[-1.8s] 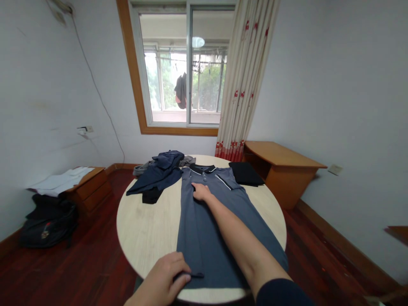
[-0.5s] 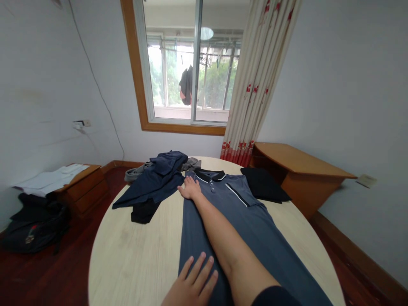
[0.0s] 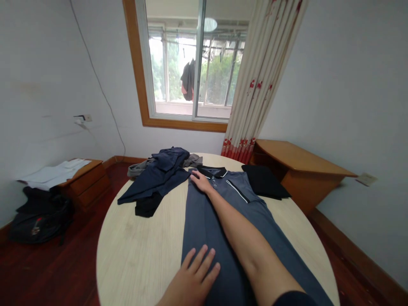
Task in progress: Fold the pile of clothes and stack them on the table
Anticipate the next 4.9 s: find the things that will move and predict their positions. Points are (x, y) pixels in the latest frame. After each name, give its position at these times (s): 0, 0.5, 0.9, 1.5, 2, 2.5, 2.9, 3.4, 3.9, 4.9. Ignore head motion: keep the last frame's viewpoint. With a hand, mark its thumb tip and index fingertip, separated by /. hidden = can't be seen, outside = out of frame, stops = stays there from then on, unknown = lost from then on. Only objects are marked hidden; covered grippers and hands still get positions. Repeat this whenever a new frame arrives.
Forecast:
gray-blue polo shirt: (226, 231) (228, 229) (222, 223) (222, 232) (228, 236) (227, 236) (228, 234) (228, 240) (223, 235) (217, 223)
left hand: outside/(223, 268) (207, 217)/(206, 206) (204, 217)/(201, 202) (206, 233)/(203, 213) (201, 261)/(203, 265) (212, 247)/(212, 227) (207, 244)/(203, 221) (217, 252)/(218, 228) (255, 296)/(257, 294) (250, 299)/(248, 297)
right hand: (191, 177)/(190, 172) (193, 190)/(194, 181) (193, 182)/(194, 176) (226, 213)/(222, 208) (238, 230)/(233, 224) (238, 231)/(233, 225) (275, 240)/(278, 229) (267, 260)/(258, 240) (246, 194)/(246, 192) (223, 181)/(226, 174)

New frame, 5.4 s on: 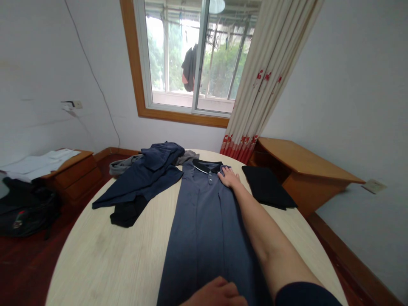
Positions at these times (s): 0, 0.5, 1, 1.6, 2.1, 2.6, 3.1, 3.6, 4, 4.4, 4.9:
gray-blue polo shirt: (209, 228) (210, 234) (213, 252) (215, 254) outside (219, 241) (220, 293) (219, 284) (215, 267) (216, 277) (214, 263)
left hand: outside outside (199, 259)/(205, 253) (167, 284)/(188, 278) outside (185, 245)/(179, 224) (186, 255)/(177, 239) (187, 208)/(183, 198) (185, 210)/(182, 200) outside/(206, 276) (181, 219)/(178, 212)
right hand: (218, 173)/(223, 168) (223, 184)/(226, 174) (242, 279)/(233, 243) (262, 305)/(250, 286) outside (259, 252)/(257, 236) (264, 268)/(264, 258) (253, 217)/(250, 205) (246, 222)/(245, 206) (232, 300)/(228, 261) (246, 229)/(246, 213)

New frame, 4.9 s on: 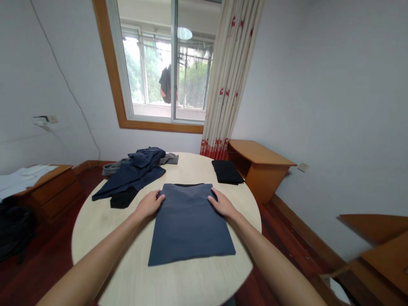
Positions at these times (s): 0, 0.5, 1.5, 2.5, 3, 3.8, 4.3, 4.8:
gray-blue polo shirt: (189, 221) (191, 225) (190, 221) (190, 220) (190, 221) (190, 198) (191, 202) (191, 204)
left hand: (165, 196)/(163, 194) (169, 191)/(165, 196) (168, 183)/(165, 184) (158, 206)/(163, 197) (154, 239)/(171, 234) (168, 202)/(165, 191) (165, 206)/(163, 202) (167, 210)/(164, 202)
right hand: (209, 196)/(211, 188) (207, 187)/(207, 184) (210, 183)/(211, 180) (217, 201)/(214, 192) (224, 232)/(216, 228) (215, 200)/(217, 191) (218, 205)/(217, 197) (218, 204)/(218, 198)

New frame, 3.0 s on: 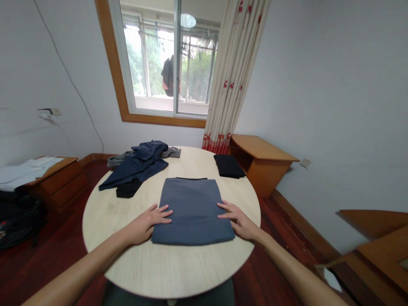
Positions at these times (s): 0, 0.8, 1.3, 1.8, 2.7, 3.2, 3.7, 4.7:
gray-blue polo shirt: (193, 211) (193, 189) (193, 192) (194, 195) (192, 196) (191, 197) (190, 194) (181, 224)
left hand: (158, 226)/(174, 222) (172, 193)/(168, 182) (169, 196)/(167, 193) (170, 200)/(168, 193) (167, 187)/(162, 190) (189, 201)/(188, 191) (179, 191)/(174, 181) (167, 185)/(164, 188)
right hand: (225, 221)/(217, 218) (217, 192)/(218, 183) (219, 196)/(219, 190) (220, 196)/(220, 190) (215, 182)/(214, 181) (192, 196)/(193, 187) (202, 191)/(206, 183) (180, 195)/(184, 194)

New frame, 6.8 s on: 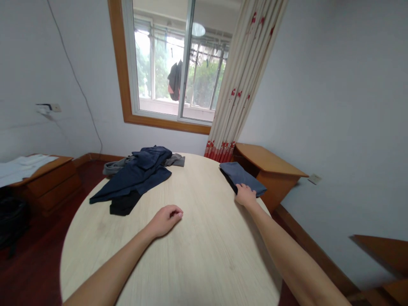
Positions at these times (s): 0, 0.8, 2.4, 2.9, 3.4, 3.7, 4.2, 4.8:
navy button-up shirt: (137, 174) (137, 174) (162, 172) (174, 196) (171, 191) (184, 187) (180, 191) (173, 196)
left hand: (183, 214)/(183, 217) (162, 192)/(167, 197) (175, 194)/(174, 196) unknown
right hand: (237, 194)/(234, 186) (203, 202)/(202, 196) (203, 205)/(203, 193) (198, 210)/(195, 201) (191, 218)/(187, 203) (224, 188)/(221, 184) (214, 191)/(210, 193) (219, 218)/(204, 205)

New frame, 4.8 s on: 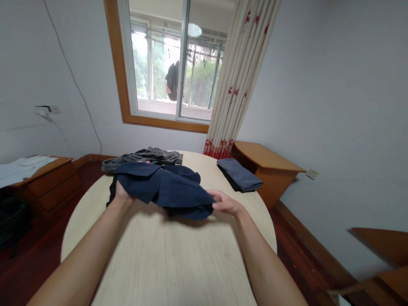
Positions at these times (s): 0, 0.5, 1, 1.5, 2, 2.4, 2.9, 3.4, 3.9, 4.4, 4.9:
navy button-up shirt: (170, 189) (183, 217) (189, 228) (191, 212) (173, 224) (173, 243) (175, 248) (178, 231) (178, 239) (179, 241) (179, 242)
left hand: (130, 164)/(140, 159) (165, 211)/(181, 192) (181, 216)/(184, 203) (158, 191)/(166, 186) (121, 171)/(129, 168) (167, 191)/(164, 187) (174, 195)/(176, 186) (151, 178)/(150, 176) (167, 192)/(167, 189) (164, 225)/(169, 194) (183, 208)/(182, 197)
right hand: (213, 206)/(200, 195) (198, 195)/(201, 179) (186, 205)/(189, 186) (212, 184)/(214, 180) (216, 188)/(211, 188) (195, 205)/(193, 201) (181, 214)/(176, 197) (225, 178)/(227, 175) (208, 190)/(213, 183) (233, 190)/(230, 181) (191, 203)/(195, 192)

